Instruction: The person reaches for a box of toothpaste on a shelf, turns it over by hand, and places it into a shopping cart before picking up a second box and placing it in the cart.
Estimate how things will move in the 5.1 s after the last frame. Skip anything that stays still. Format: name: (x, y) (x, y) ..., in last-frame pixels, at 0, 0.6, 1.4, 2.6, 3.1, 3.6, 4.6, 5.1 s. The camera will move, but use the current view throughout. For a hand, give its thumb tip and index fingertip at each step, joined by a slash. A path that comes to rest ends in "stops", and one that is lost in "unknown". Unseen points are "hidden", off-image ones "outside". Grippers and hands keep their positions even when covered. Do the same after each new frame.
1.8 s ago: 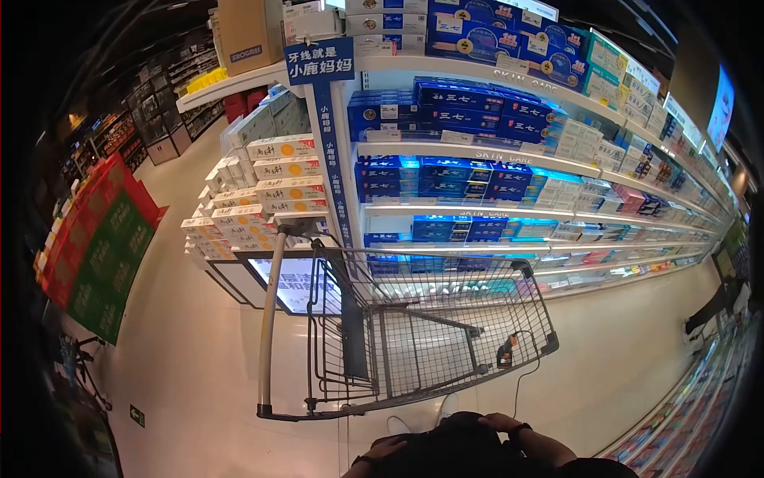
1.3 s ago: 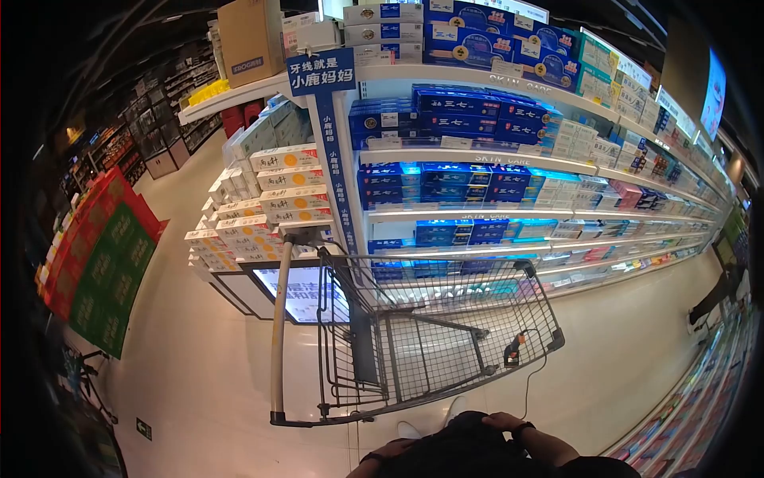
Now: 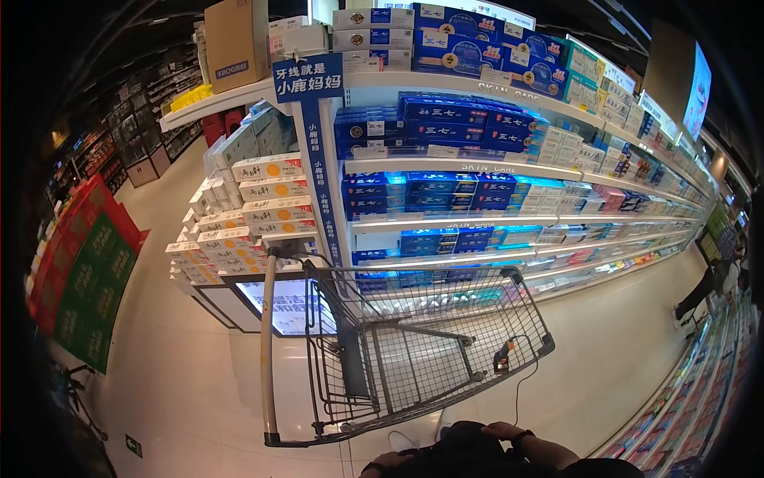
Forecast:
left hand: (412, 457)/(407, 458) (405, 465)/(392, 467) (384, 428)/(378, 412) (283, 321)/(259, 312) (282, 322)/(264, 319) (282, 321)/(267, 321) stops
right hand: (479, 430)/(483, 435) (475, 429)/(477, 432) (481, 414)/(481, 410) (368, 137)/(366, 114) (370, 136)/(366, 120) (370, 140)/(364, 117) (367, 140)/(364, 119) (390, 204)/(385, 183)

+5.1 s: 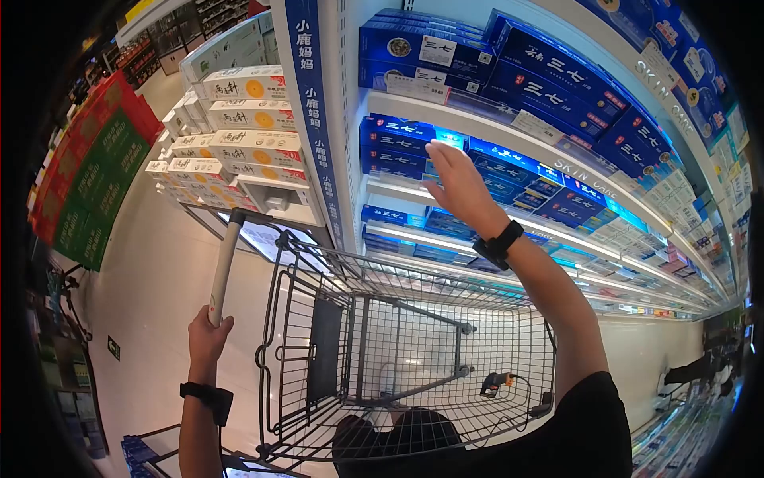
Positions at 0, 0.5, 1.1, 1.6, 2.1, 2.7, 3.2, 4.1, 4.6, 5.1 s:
wire shopping cart: (388, 356) (384, 348) (381, 340) stops
long blue toothpaste box with light-blue end: (414, 131) (410, 129) (386, 232) (357, 260) (352, 265) (345, 263) (347, 262) (342, 262) (349, 266) (364, 278)
blue toothpaste box with gold emblem: hidden hidden hidden hidden hidden hidden hidden (376, 127) (386, 156) (432, 347)
left hand: (228, 320)/(217, 315) (230, 322)/(222, 322) (240, 315)/(217, 270) (331, 290)/(327, 259) (323, 293)/(319, 265) (319, 290)/(315, 264) (318, 289)/(316, 265) (317, 287)/(313, 263) (320, 290)/(318, 264) (321, 297)/(322, 271)
right hand: (426, 184)/(429, 148) (413, 151)/(421, 128) (408, 249)/(407, 218) (387, 245)/(386, 219) (430, 140)/(414, 124) (424, 144)/(423, 124) (419, 147)/(425, 123) (423, 147)/(429, 127) (430, 194)/(434, 165) (448, 366)/(452, 347)

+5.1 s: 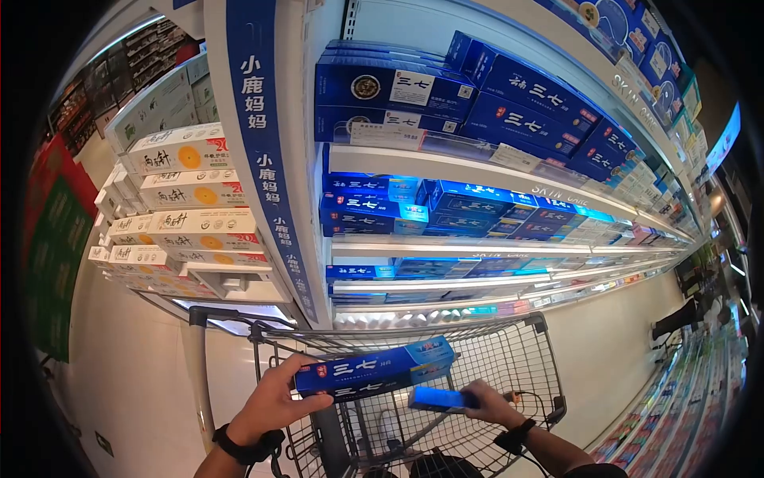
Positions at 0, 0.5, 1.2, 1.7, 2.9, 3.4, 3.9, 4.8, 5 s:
long blue toothpaste box with light-blue end: (375, 370) (360, 347) (358, 348) (355, 351) (355, 347) (357, 350) (367, 291) (366, 188) (367, 186)
blue toothpaste box with gold emblem: (444, 399) (398, 416) stops
left hand: (332, 401)/(322, 371) (324, 383)/(311, 357) (323, 382)/(310, 357) (323, 385)/(311, 360) (323, 381)/(312, 356) (324, 385)/(310, 358) (317, 372)/(283, 319) (322, 380)/(316, 348) (322, 380)/(316, 352)
right hand: (464, 411)/(461, 391) (414, 417)/(406, 407) (415, 291)/(412, 271) (389, 228)/(378, 197) (392, 226)/(381, 194) (383, 294)/(372, 249) (385, 308)/(374, 275) (382, 210)/(380, 186) (380, 206)/(384, 182)

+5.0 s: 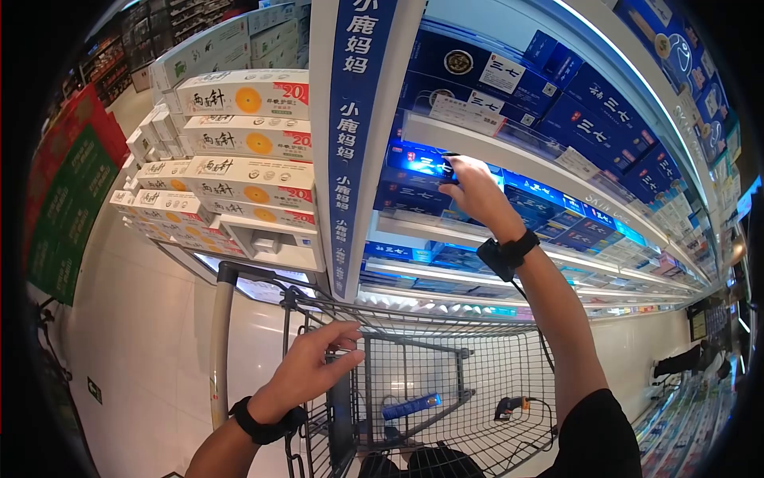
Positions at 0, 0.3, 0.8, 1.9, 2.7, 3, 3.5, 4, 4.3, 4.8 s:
long blue toothpaste box with light-blue end: (432, 164) (434, 160) (434, 159) (432, 160) hidden hidden hidden hidden (458, 169) (458, 169)
blue toothpaste box with gold emblem: (412, 406) (412, 406) (412, 406) (412, 406) (412, 406) (412, 406) (408, 402) (434, 409) (488, 476) outside
left hand: (361, 358)/(357, 326) (362, 357)/(359, 329) (361, 356)/(360, 328) (361, 356)/(360, 329) (357, 353)/(359, 329) (358, 351)/(357, 326) (361, 350)/(351, 324) (366, 359)/(365, 331) (414, 428)/(417, 372) outside
right hand: (443, 186)/(449, 163) (441, 183)/(450, 167) (436, 181)/(444, 164) (447, 196)/(441, 158) (449, 268)/(447, 233) (427, 393)/(422, 372) (427, 408)/(423, 397) (454, 430)/(448, 411) outside/(506, 459) outside

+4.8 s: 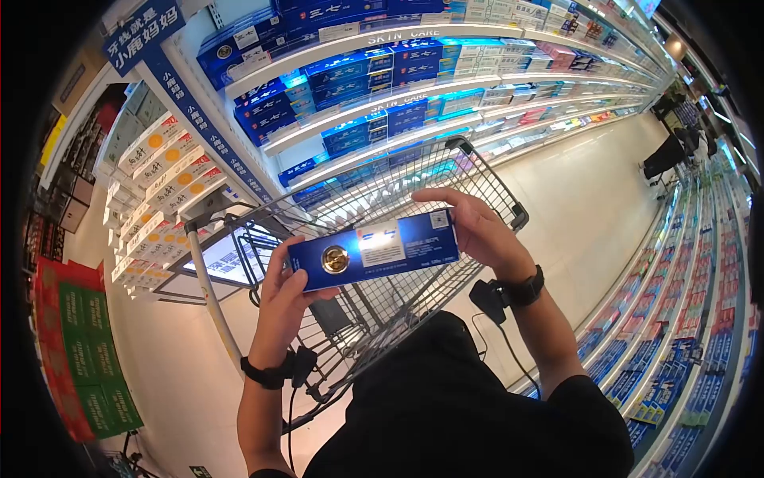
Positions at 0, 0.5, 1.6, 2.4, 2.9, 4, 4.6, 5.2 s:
blue toothpaste box with gold emblem: (374, 250) (347, 271) (293, 201) (319, 273) (300, 296) (343, 282) (357, 285) (354, 286)
left hand: (303, 268)/(302, 236) (278, 297)/(279, 266) (268, 229)/(254, 208) (324, 273)/(300, 238) (278, 279)/(257, 243) (300, 319)/(292, 290) (299, 307)/(313, 285) (294, 304)/(299, 282)
right hand: (459, 207)/(417, 200) (440, 266)/(414, 204) (338, 222)/(309, 165) (335, 304)/(320, 259) (338, 339)/(321, 299) (408, 260)/(394, 228) (432, 261)/(404, 234) (415, 247)/(397, 248)

